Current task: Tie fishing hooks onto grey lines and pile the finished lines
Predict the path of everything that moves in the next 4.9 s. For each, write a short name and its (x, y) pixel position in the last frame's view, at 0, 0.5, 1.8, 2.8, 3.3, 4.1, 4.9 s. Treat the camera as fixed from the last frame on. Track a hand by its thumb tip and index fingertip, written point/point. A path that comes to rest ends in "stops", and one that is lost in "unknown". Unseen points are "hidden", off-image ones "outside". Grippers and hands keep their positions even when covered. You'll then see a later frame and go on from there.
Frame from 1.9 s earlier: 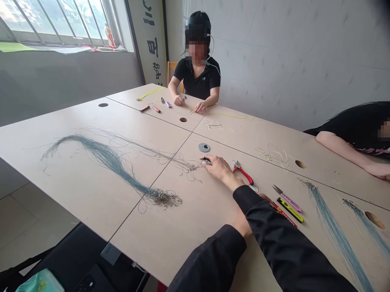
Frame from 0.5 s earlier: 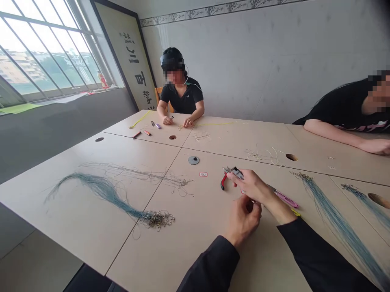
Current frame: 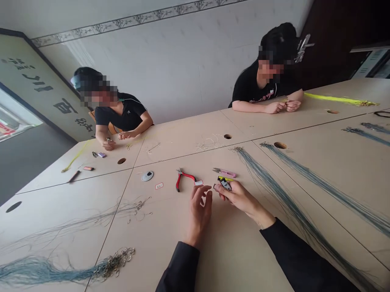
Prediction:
metal nail clipper: (225, 185) (227, 188) (224, 191) (221, 193) (219, 194) stops
grey line with hook: (183, 193) (185, 195) (180, 200) stops
left hand: (209, 191)/(211, 187) (212, 191)/(213, 195) (215, 192)/(212, 198) (216, 193)/(214, 198) (210, 187)/(209, 196) (210, 188)/(209, 196) (214, 189)/(213, 197)

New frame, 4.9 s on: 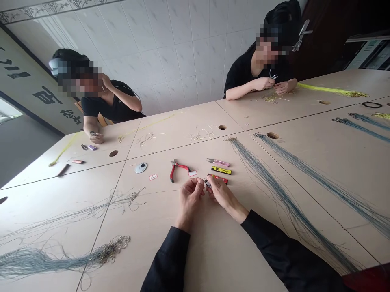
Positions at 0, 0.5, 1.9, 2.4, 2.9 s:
metal nail clipper: (208, 184) hidden outside (316, 125) (278, 127)

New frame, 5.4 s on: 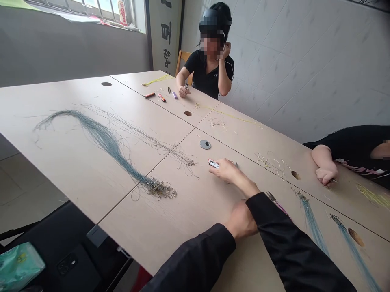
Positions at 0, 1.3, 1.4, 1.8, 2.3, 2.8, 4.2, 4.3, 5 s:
metal nail clipper: (214, 164) (286, 219) (290, 222) (290, 224) (286, 223) (290, 222) stops
left hand: (269, 216)/(264, 216) (275, 217)/(271, 219) (275, 215)/(269, 217) (275, 215)/(268, 218) (275, 212)/(266, 215) (278, 212)/(266, 215) (283, 215)/(273, 216) (284, 217)/(273, 217) (286, 216)/(271, 215)
right hand: (212, 171)/(217, 171) (281, 216)/(274, 222) (283, 215)/(272, 216) (281, 216)/(272, 215) (277, 217)/(268, 218) (282, 217)/(273, 220) (281, 217)/(274, 223) stops

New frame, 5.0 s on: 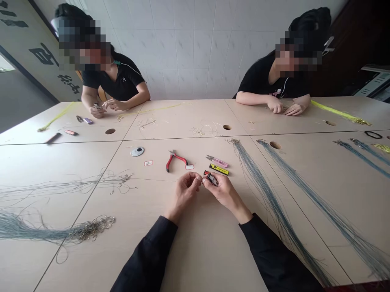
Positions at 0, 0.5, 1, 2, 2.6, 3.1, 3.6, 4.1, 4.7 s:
right hand: (203, 180)/(203, 186) (205, 177)/(206, 183) (207, 180)/(211, 184) (207, 178)/(209, 182) (207, 172)/(211, 191) (208, 171)/(210, 189) (207, 174)/(212, 189) (211, 171)/(207, 179) (207, 175)/(206, 179)

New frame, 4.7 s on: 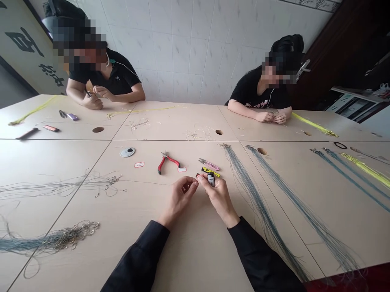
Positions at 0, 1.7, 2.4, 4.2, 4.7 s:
metal nail clipper: (211, 178) hidden (234, 136) (126, 185) (130, 184)

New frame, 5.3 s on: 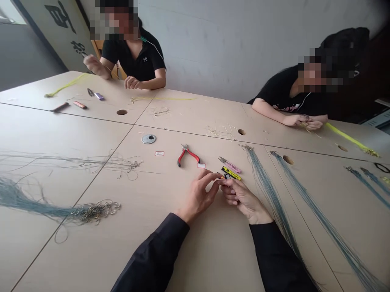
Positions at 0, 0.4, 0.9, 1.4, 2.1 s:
metal nail clipper: (227, 177) (231, 177) (235, 179) (235, 179) (232, 177)
grey line with hook: (174, 174) (181, 177) stops
right hand: (220, 180)/(225, 185) (224, 179)/(226, 185) (224, 182)/(225, 183) (225, 177)/(221, 180) (223, 178)/(219, 180)

